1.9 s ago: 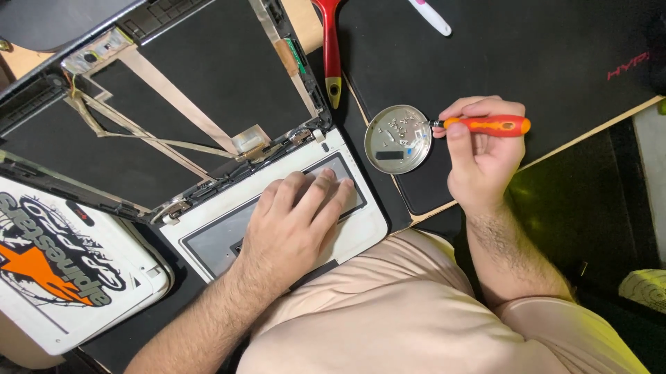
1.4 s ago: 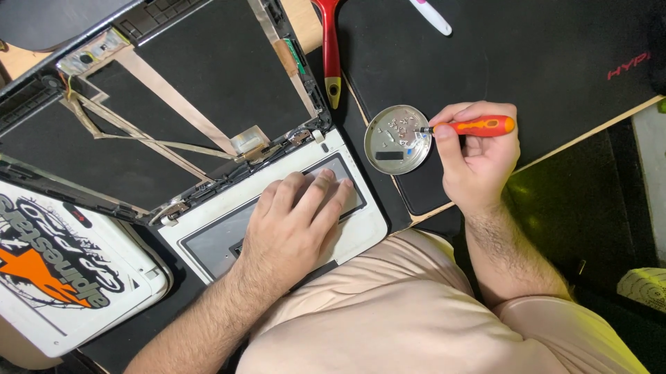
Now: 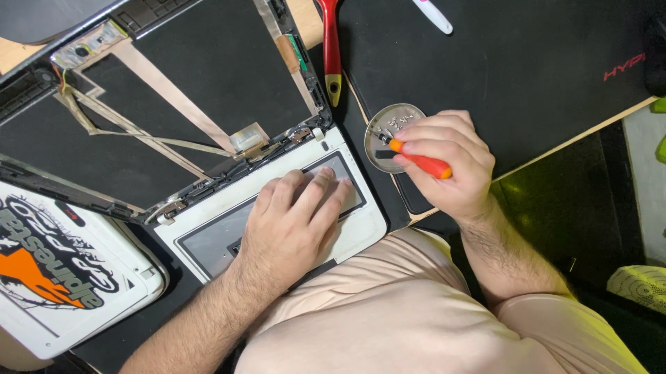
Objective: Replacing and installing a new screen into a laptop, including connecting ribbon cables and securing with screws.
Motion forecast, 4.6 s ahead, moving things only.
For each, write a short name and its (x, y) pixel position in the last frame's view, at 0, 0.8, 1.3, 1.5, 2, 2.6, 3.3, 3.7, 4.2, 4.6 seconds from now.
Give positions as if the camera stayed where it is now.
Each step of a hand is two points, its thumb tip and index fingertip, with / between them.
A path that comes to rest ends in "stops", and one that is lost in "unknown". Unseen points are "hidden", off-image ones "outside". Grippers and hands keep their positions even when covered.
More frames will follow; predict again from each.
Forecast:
red and orange screwdriver: (414, 157) (409, 192) (403, 188) (401, 188) (404, 187) (400, 188) (366, 195) (367, 191) (366, 193) (357, 196)
left hand: (337, 206)/(345, 182) (337, 197)/(329, 199) (333, 200)/(341, 190) (339, 201)/(346, 188) (337, 199)/(342, 190) (339, 200)/(345, 187) (338, 202)/(345, 187) (334, 199)/(342, 184) (341, 199)/(343, 186) (335, 200)/(335, 186)
right hand: (391, 153)/(405, 147) (386, 189)/(403, 181) (379, 181)/(395, 181) (378, 181)/(394, 181) (382, 180)/(400, 180) (375, 183)/(394, 180) (362, 192)/(359, 193) (358, 194)/(369, 198) (358, 191)/(376, 199) (340, 195)/(358, 203)

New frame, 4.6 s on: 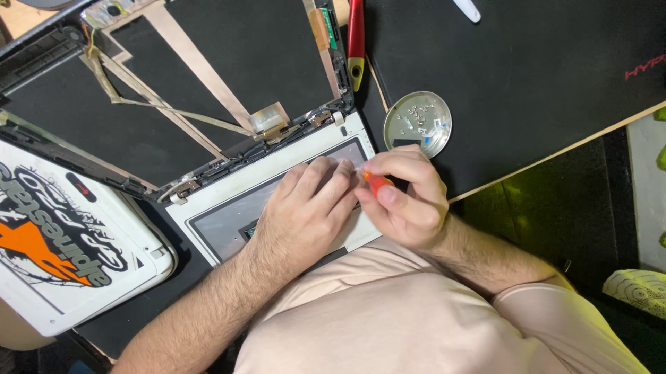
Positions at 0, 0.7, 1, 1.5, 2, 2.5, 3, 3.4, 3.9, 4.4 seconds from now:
red and orange screwdriver: (377, 184) (382, 190) (380, 187) (385, 182) (379, 187) (381, 179) (382, 184) (533, 92) (494, 82) (494, 82)
open white laptop: (256, 161) (256, 161) (256, 161) (256, 161) (256, 161) (256, 161) (256, 161) (256, 161) (256, 161) (268, 168)
left hand: (352, 188)/(352, 174) (359, 195)/(354, 186) (360, 194)/(353, 185) (362, 193)/(357, 184) (361, 193)/(354, 186) (360, 194)/(356, 184) (361, 195)/(359, 184) (351, 195)/(361, 173) (325, 250)/(320, 252) (174, 266)/(137, 251)
right hand: (358, 183)/(380, 190) (364, 191)/(379, 211) (364, 183)/(375, 203) (370, 187)/(392, 198) (364, 182)/(369, 192) (362, 184)/(378, 189) (367, 181)/(374, 189) (527, 102)/(594, 68) (486, 91)/(503, 46) (382, 241)/(377, 239)

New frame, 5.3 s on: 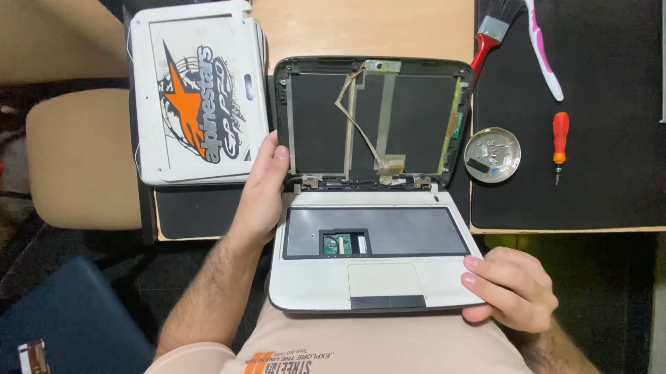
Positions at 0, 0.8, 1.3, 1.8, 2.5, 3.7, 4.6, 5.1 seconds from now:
open white laptop: (369, 195) (372, 211) (375, 212) (373, 213) (374, 214) (367, 212) (375, 206) (372, 208)
display ribbon cable with connector: (360, 134) (359, 154) (359, 159) (351, 156) (355, 159) (357, 139) stops
left hand: (280, 148)/(275, 135) (295, 182)/(288, 148) (304, 188)/(281, 146) (304, 191)/(278, 141) (331, 203)/(326, 198) (347, 214)/(345, 208) (299, 168)/(295, 175) (275, 148)/(277, 121)
right hand: (472, 312)/(469, 274) (391, 198)/(398, 181) (401, 209)/(391, 185) (402, 190)/(387, 176) (394, 197)/(386, 190) (546, 142)/(567, 136) unknown

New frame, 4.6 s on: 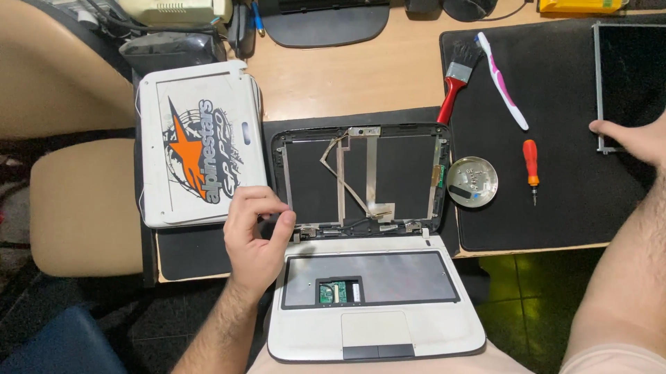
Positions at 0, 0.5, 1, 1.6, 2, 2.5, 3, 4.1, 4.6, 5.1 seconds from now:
open white laptop: (364, 239) (365, 240) (365, 215) (364, 208) stops
LCD screen panel: hidden hidden (586, 168) (364, 235) (376, 268) (354, 282) (363, 270) (335, 240) (332, 235) (332, 234)
display ribbon cable with connector: (347, 188) (347, 188) (347, 188) (347, 188) (347, 188) (347, 188) (347, 188) (325, 171) (315, 168) (319, 171)
left hand: (290, 208)/(287, 215) (268, 190)/(269, 165) (261, 164)/(278, 153) (263, 248)/(282, 214) (278, 261)/(298, 262) (281, 266)/(315, 255) (336, 340)/(352, 236) (330, 308)/(328, 218) stops

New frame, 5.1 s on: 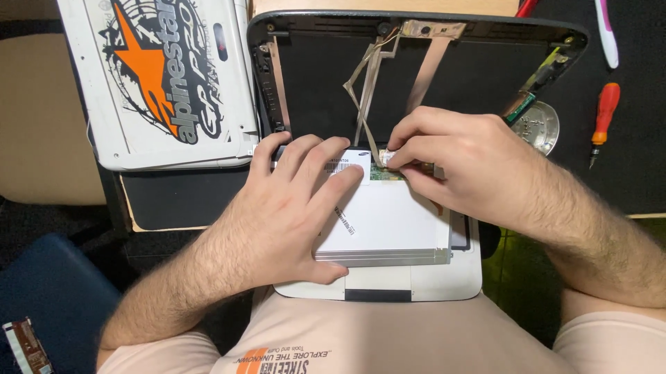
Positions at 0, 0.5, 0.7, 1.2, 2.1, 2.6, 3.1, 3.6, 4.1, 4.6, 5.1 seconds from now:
left hand: (338, 273)/(351, 171) (338, 276)/(366, 189) (338, 278)/(378, 184) (338, 275)/(380, 180) (340, 274)/(383, 165) (339, 272)/(380, 165) (339, 272)/(381, 167) (338, 271)/(378, 165) (336, 270)/(374, 173) stops
right hand: (403, 167)/(393, 165) (398, 152)/(397, 151) (402, 151)/(404, 151) (402, 152)/(403, 152) (404, 157)/(404, 148) (403, 155)/(396, 147) (406, 156)/(402, 146) (396, 156)/(399, 147) (399, 156)/(407, 147) (403, 150)/(411, 145) (403, 155)/(401, 146)

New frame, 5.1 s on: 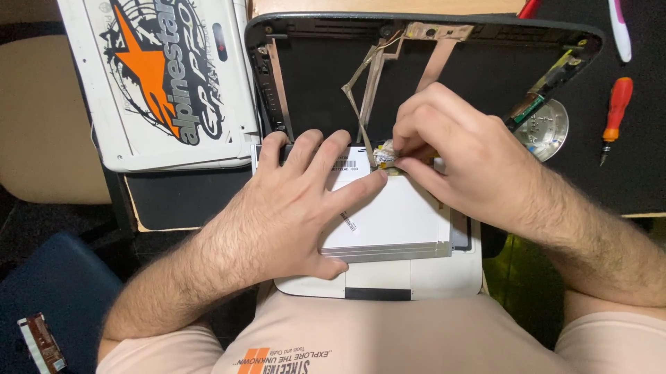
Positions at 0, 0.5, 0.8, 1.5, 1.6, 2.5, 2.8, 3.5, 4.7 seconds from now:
open white laptop: (379, 141) (379, 141) (379, 141) (379, 141) (379, 141) (379, 141) (379, 141) (379, 141) (384, 178)
LCD screen panel: (362, 203) (362, 202) (361, 201) (362, 203) (361, 203) (378, 227) (379, 225) (392, 167) (433, 100)
display ribbon cable with connector: (360, 123) (360, 122) (359, 122) (358, 117) (358, 118) (345, 107) (345, 104) (351, 97) hidden
left hand: (337, 270)/(377, 174) (338, 271)/(380, 170) (340, 269)/(370, 174) (340, 268)/(364, 172) (338, 266)/(357, 172) (320, 294)/(345, 178) (321, 292)/(345, 174) (245, 162)/(260, 161) (281, 153)/(259, 98)
right hand: (407, 153)/(405, 145) (405, 152)/(404, 140) (406, 149)/(404, 141) (409, 168)/(406, 147) (412, 182)/(401, 153) (421, 198)/(398, 187) (412, 195)/(393, 193) (436, 174)/(429, 140) (497, 129)/(540, 100)

